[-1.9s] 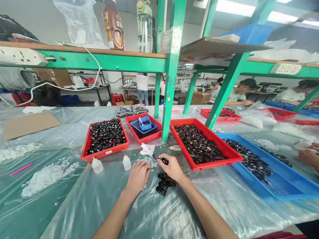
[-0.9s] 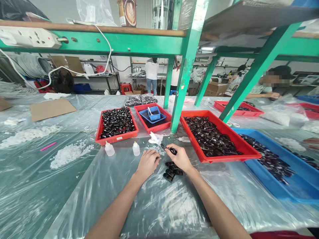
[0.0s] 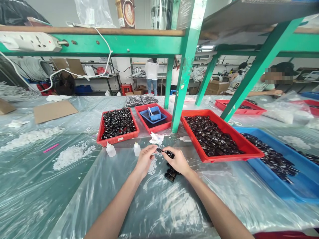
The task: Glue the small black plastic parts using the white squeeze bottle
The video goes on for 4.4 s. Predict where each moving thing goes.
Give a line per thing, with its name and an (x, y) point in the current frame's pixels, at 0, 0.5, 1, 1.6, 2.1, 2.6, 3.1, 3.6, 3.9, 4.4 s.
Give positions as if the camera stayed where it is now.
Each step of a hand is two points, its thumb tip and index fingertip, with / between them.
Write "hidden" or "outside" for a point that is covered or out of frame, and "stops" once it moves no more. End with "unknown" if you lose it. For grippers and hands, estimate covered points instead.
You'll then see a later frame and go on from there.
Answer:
bunch of black plastic parts: (168, 153) (168, 154) (168, 155) (168, 157) (167, 160) (180, 152) (175, 155) (173, 150) (172, 150) (169, 153)
left hand: (157, 146)/(157, 147) (157, 146)/(157, 148) (157, 148)/(156, 148) (159, 148)/(158, 147) (159, 150)/(161, 149) (168, 179)/(172, 180) (160, 153)/(165, 151) (159, 159)/(160, 159) (158, 159)/(160, 162) (158, 148)/(157, 150)
right hand: (163, 152)/(161, 152) (163, 152)/(161, 152) (162, 153)/(160, 154) (161, 151)/(162, 153) (163, 148)/(161, 152) (176, 142)/(177, 143) (168, 146)/(169, 148) (166, 148)/(167, 148) (164, 149)/(167, 148) (161, 153)/(163, 151)

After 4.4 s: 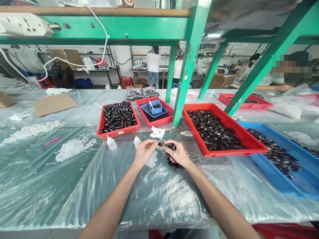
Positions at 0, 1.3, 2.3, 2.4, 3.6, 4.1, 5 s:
bunch of black plastic parts: (170, 147) hidden (176, 148) (176, 148) (174, 147) (172, 147) (172, 148)
left hand: (158, 142)/(158, 144) (160, 145)/(161, 146) (164, 160)/(166, 159) (167, 163)/(170, 160) (162, 158)/(163, 160) (158, 149)/(160, 151) (157, 149)/(158, 152)

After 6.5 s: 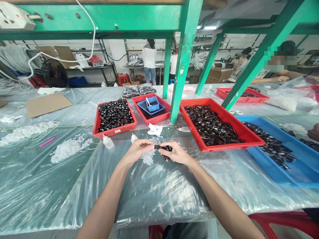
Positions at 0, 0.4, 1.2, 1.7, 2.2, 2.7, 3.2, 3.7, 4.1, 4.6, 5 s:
bunch of black plastic parts: (166, 151) (165, 152) (166, 152) (194, 123) hidden hidden hidden hidden hidden hidden hidden
pair of black plastic parts: hidden hidden hidden (177, 160) (177, 160) (175, 158) (175, 156) (166, 141) (164, 141) (162, 145) (162, 145)
left hand: (156, 145)/(155, 146) (153, 140)/(152, 138) (156, 143)/(158, 142) (151, 140)/(152, 142) (153, 141)/(154, 143) (154, 142)/(156, 145) (156, 147)/(159, 146) (159, 149)/(161, 151) (156, 142)/(157, 144) (159, 143)/(160, 144) (159, 144)/(160, 145)
right hand: (158, 150)/(159, 153) (157, 144)/(158, 148) (160, 139)/(158, 147) (192, 109)/(187, 117) (219, 102)/(226, 104) (180, 164)/(171, 156) (179, 159)/(176, 157) (166, 143)/(163, 141) (165, 143)/(162, 139) (163, 147)/(157, 142) (163, 148)/(157, 143)

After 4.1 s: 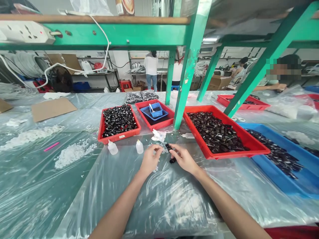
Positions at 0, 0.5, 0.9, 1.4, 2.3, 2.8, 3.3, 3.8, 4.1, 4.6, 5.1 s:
pair of black plastic parts: (169, 147) (167, 151) (168, 152) (167, 152) (167, 151) (166, 152) (166, 150) (168, 148) (178, 151) (182, 153) (181, 156)
left hand: (161, 149)/(162, 150) (165, 149)/(165, 150) (165, 151)/(165, 152) (163, 151)/(164, 152) (160, 149)/(163, 147) (162, 149)/(162, 148) (162, 149)/(165, 146) (162, 150)/(165, 144) (159, 149)/(162, 147) (161, 150)/(164, 149) (163, 157)/(164, 154)
right hand: (170, 150)/(167, 146) (168, 154)/(162, 149) (169, 155)/(162, 149) (168, 155)/(162, 150) (169, 154)/(163, 148) (168, 154)/(162, 149) (167, 153)/(163, 149) (168, 150)/(166, 151) (179, 145)/(176, 146) (178, 147)/(179, 150) (176, 156)/(173, 156)

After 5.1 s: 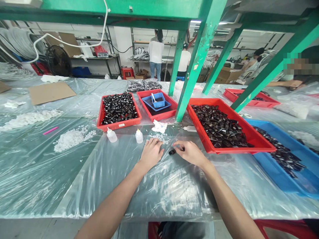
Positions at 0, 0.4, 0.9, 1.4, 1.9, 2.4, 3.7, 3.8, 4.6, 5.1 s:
pair of black plastic parts: (181, 148) (179, 150) (176, 150) (177, 150) (177, 150) (177, 150) (173, 161) (172, 181) hidden hidden
small black plastic part: (172, 152) (171, 149) (167, 144) (167, 144) (168, 143) (169, 141) (173, 159) (172, 182) hidden hidden
left hand: (162, 148)/(164, 145) (162, 146)/(164, 148) (161, 139)/(164, 140) (162, 140)/(163, 139) (165, 141)/(167, 139) (166, 142)/(165, 138) (163, 140)/(164, 138) (163, 140)/(163, 138) (168, 146)/(171, 149) (146, 133)/(149, 131)
right hand: (176, 148)/(172, 148) (173, 151)/(172, 149) (167, 147)/(171, 149) (167, 146)/(170, 147) (168, 145)/(171, 147) (168, 144)/(170, 146) (163, 152)/(163, 155) (157, 166)/(161, 176) (178, 156)/(193, 167) (168, 143)/(179, 151)

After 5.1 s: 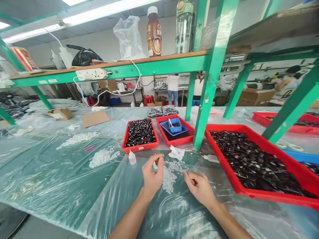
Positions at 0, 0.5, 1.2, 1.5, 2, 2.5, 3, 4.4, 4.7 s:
white squeeze bottle: (132, 158) (132, 158) (97, 165) (99, 167) (99, 167) (99, 167) (99, 167) hidden hidden
handful of black plastic parts: hidden hidden hidden hidden hidden hidden (137, 129) (141, 128) (137, 145)
left hand: (162, 159)/(164, 158) (136, 154)/(129, 150) (103, 166)/(98, 169) (88, 166)/(95, 164) (140, 149)/(138, 142) (140, 146)/(137, 142) (146, 132)/(139, 125) (145, 130)/(145, 125) (144, 148)/(143, 145)

